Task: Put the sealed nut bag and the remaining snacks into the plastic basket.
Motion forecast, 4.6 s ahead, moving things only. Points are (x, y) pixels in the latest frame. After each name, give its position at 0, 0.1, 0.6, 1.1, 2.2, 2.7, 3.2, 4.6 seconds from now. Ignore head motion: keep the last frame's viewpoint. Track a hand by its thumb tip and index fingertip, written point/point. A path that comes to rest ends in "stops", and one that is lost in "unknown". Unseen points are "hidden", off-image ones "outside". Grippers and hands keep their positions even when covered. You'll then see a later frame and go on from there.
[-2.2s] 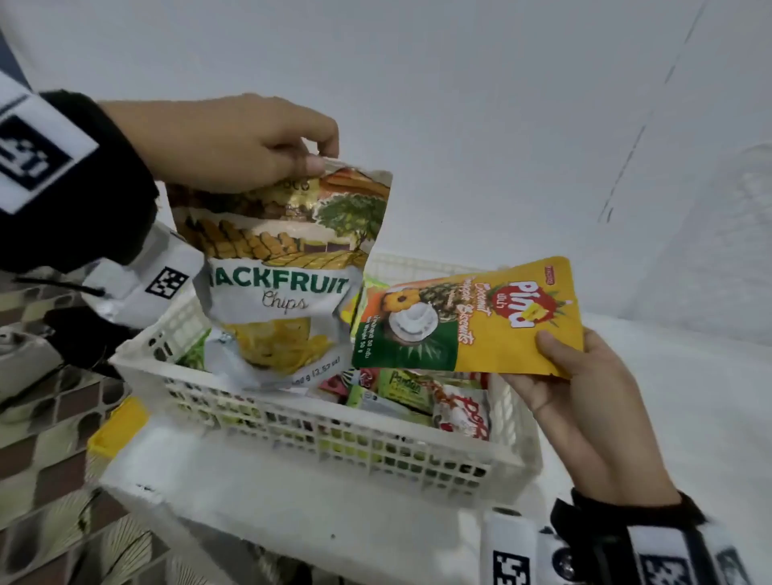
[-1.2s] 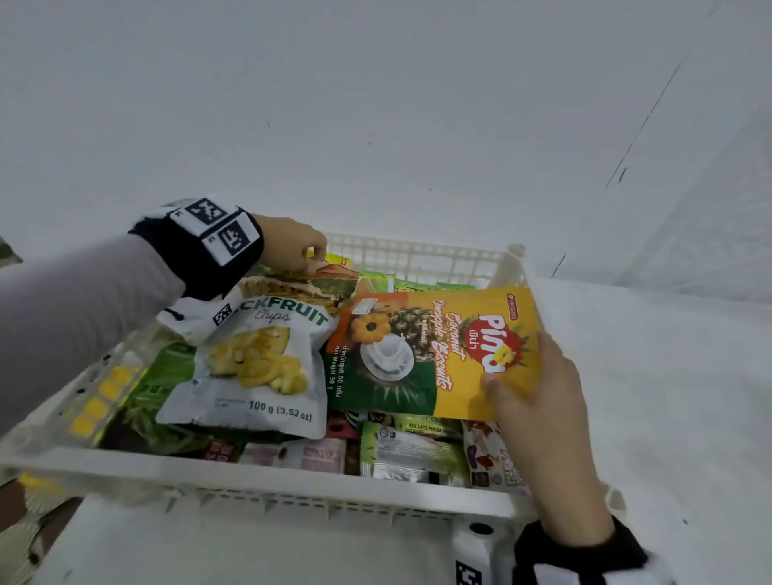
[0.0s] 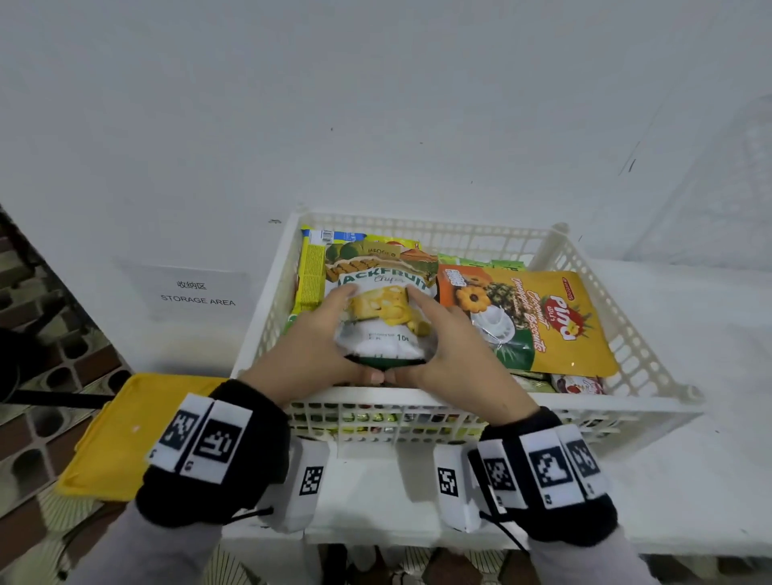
white jackfruit chips bag: (381, 302) (380, 294) (376, 294) (377, 285) (382, 302) (385, 313) stops
left hand: (383, 374)/(362, 281) (388, 354)/(368, 277) (370, 318)/(365, 287) (349, 319)/(371, 289) (334, 327)/(340, 306) (356, 343)/(345, 334) (419, 219)/(433, 211) (373, 257)/(368, 259)
right hand: (379, 372)/(405, 278) (387, 356)/(410, 281) (386, 332)/(415, 288) (416, 318)/(418, 292) (420, 324)/(425, 301) (420, 353)/(428, 322) (422, 258)/(417, 229) (404, 263)/(422, 266)

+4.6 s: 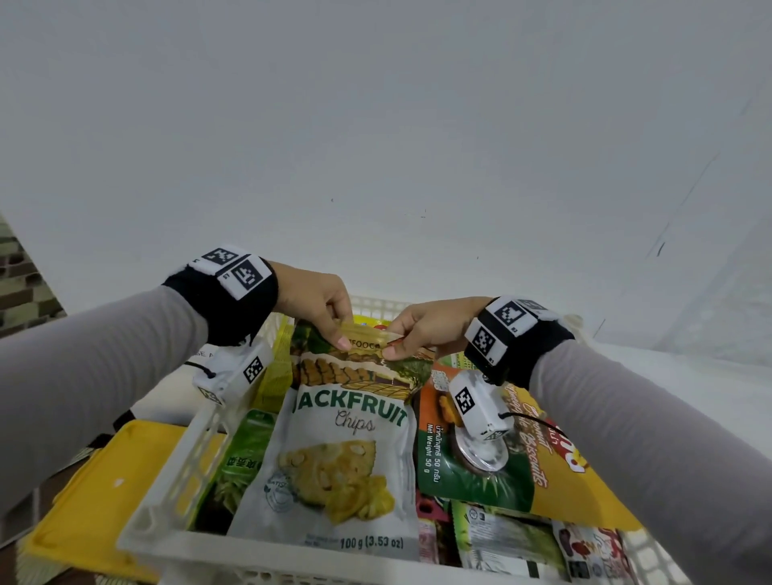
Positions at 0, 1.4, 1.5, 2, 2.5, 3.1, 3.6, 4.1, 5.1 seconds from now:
white jackfruit chips bag: (341, 434) (350, 413) (351, 411) (350, 420) (349, 415) (359, 411) (344, 432) (345, 442) (339, 433)
left hand: (346, 351)/(339, 353) (364, 306)/(349, 330) (364, 306)/(349, 330) (344, 326)/(328, 328) (327, 337)/(328, 331) (353, 343)/(357, 337) (348, 481)/(365, 367) (323, 511)/(355, 356) (353, 475)/(361, 355)
right hand: (383, 356)/(397, 369) (365, 307)/(381, 328) (365, 307)/(383, 324) (393, 337)/(389, 342) (400, 352)/(412, 354) (397, 345)/(421, 339) (398, 343)/(415, 343) (381, 493)/(400, 394) (352, 462)/(371, 360)

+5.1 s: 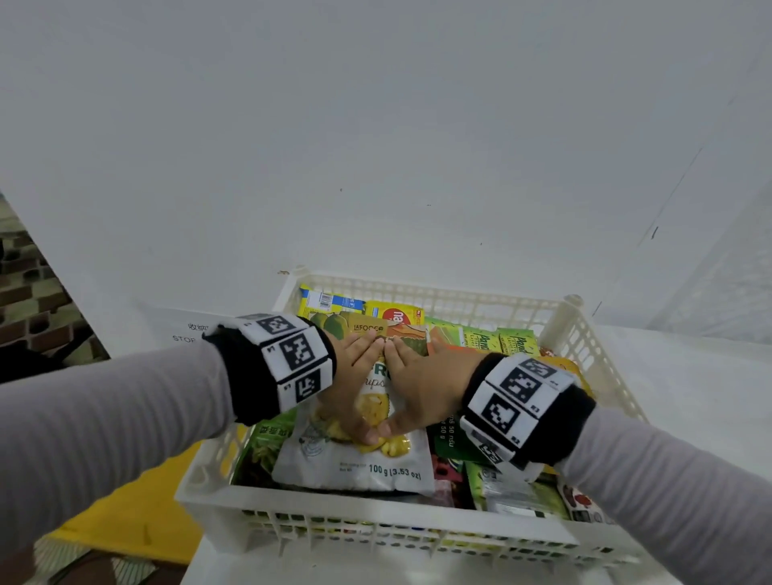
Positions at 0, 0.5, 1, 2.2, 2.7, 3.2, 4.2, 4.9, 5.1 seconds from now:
white jackfruit chips bag: (364, 400) (373, 418) (373, 418) (373, 418) (373, 418) (373, 418) (379, 397) (392, 408) (392, 408)
yellow-orange pineapple biscuit bag: (482, 380) (482, 380) (537, 412) (562, 320) (539, 408) (541, 420) (530, 437) (531, 423) (529, 424)
left hand: (375, 442)/(376, 335) (452, 365)/(433, 337) (522, 368)/(502, 340) (487, 265)/(484, 277) (475, 397)/(471, 377) (484, 402)/(463, 393) (322, 360)/(314, 307) (420, 363)/(423, 322) (423, 441)/(438, 356)
right hand: (375, 428)/(387, 338) (455, 321)/(445, 309) (609, 428)/(611, 424) (628, 334)/(625, 297) (553, 357)/(552, 358) (548, 370)/(548, 369) (435, 379)/(448, 387) (475, 394)/(454, 357) (553, 437)/(483, 358)

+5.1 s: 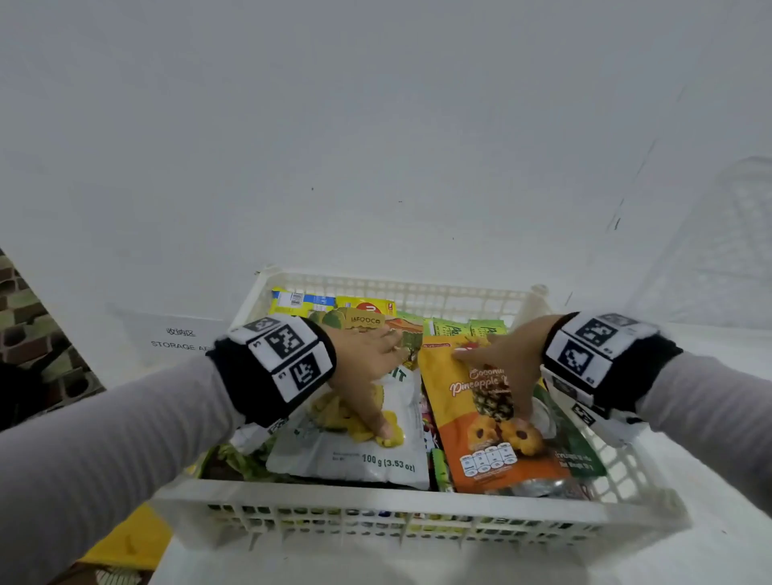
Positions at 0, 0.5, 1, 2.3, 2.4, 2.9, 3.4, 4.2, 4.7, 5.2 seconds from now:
white jackfruit chips bag: (357, 398) (360, 406) (363, 404) (351, 397) (351, 397) (363, 397) (429, 388) (422, 382) (425, 389) (423, 393)
yellow-orange pineapple biscuit bag: (497, 410) (485, 417) (482, 416) (486, 411) (486, 411) (490, 411) (550, 411) (553, 416) stops
white plastic basket of snacks: (408, 410) (408, 410) (408, 410) (408, 410) (395, 420) (404, 415) (471, 405) (463, 404) stops
left hand: (390, 430)/(408, 348) (407, 458)/(421, 379) (401, 447)/(415, 358) (137, 409)/(164, 381) (146, 438)/(190, 405) (180, 425)/(207, 401) (263, 410)/(294, 392) (375, 393)/(356, 371) (370, 399)/(377, 360) (360, 407)/(367, 380)
right hand: (516, 421)/(453, 349) (500, 443)/(456, 361) (472, 455)/(436, 358) (678, 438)/(707, 406) (642, 456)/(666, 435) (644, 454)/(618, 462) (699, 453)/(680, 444) (486, 415)/(468, 400) (493, 427)/(472, 404) (489, 425)/(467, 409)

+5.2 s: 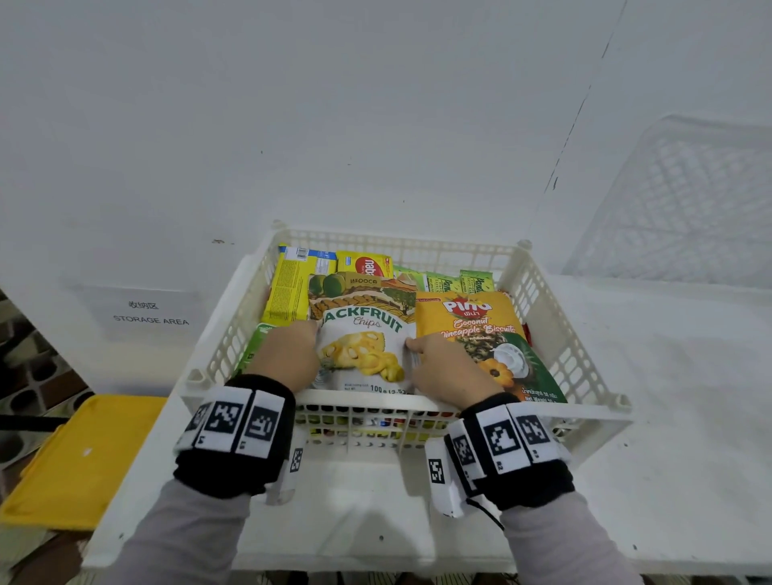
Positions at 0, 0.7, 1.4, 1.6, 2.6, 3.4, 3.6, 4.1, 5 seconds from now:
white jackfruit chips bag: (362, 337) (362, 332) (359, 350) (359, 351) (360, 343) (367, 332) (368, 319) (353, 313) (374, 267)
left hand: (303, 350)/(313, 329) (346, 219)/(349, 217) (308, 302)/(331, 249) (304, 306)/(335, 262) (336, 268)/(344, 274) (344, 253)/(352, 261) (337, 245)/(354, 242) (333, 252)/(340, 261) (334, 284)/(355, 256)
right hand: (418, 359)/(403, 349) (436, 225)/(423, 216) (323, 294)/(351, 284) (319, 292)/(354, 294) (365, 268)/(374, 276) (401, 270)/(399, 267) (401, 259)/(406, 259) (374, 369)/(349, 313) (407, 275)/(410, 275)

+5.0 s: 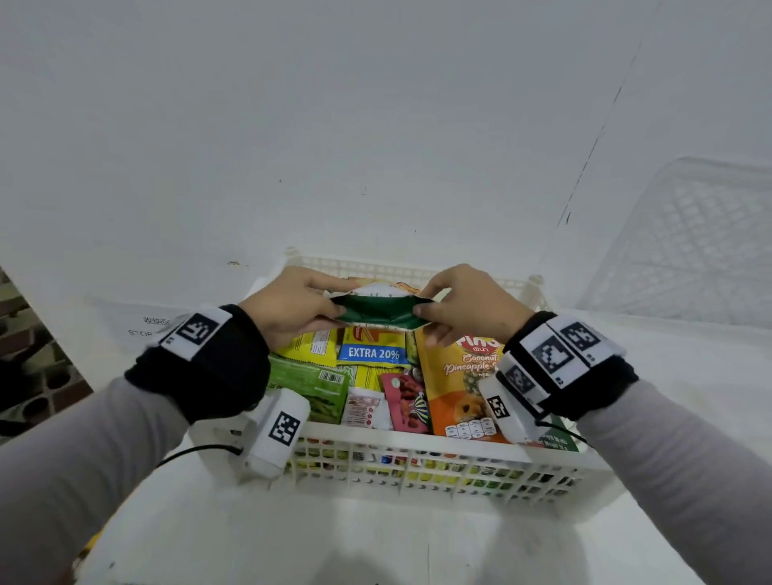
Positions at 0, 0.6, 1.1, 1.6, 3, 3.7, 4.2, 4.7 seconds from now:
white jackfruit chips bag: (381, 300) (373, 303) (373, 317) (371, 348) (372, 371) (371, 379) stops
left hand: (341, 315)/(363, 289) (335, 304)/(359, 296) (334, 343)/(353, 325) (313, 383)/(323, 389) (419, 390)/(422, 333) (410, 357)/(436, 331) (479, 280)/(483, 278) (671, 313)/(666, 309)
right hand: (414, 310)/(417, 309) (411, 285)/(410, 293) (397, 348)/(393, 342) (429, 386)/(420, 385) (441, 399)/(428, 322) (450, 383)/(442, 331) (524, 316)/(522, 283) (766, 362)/(753, 316)

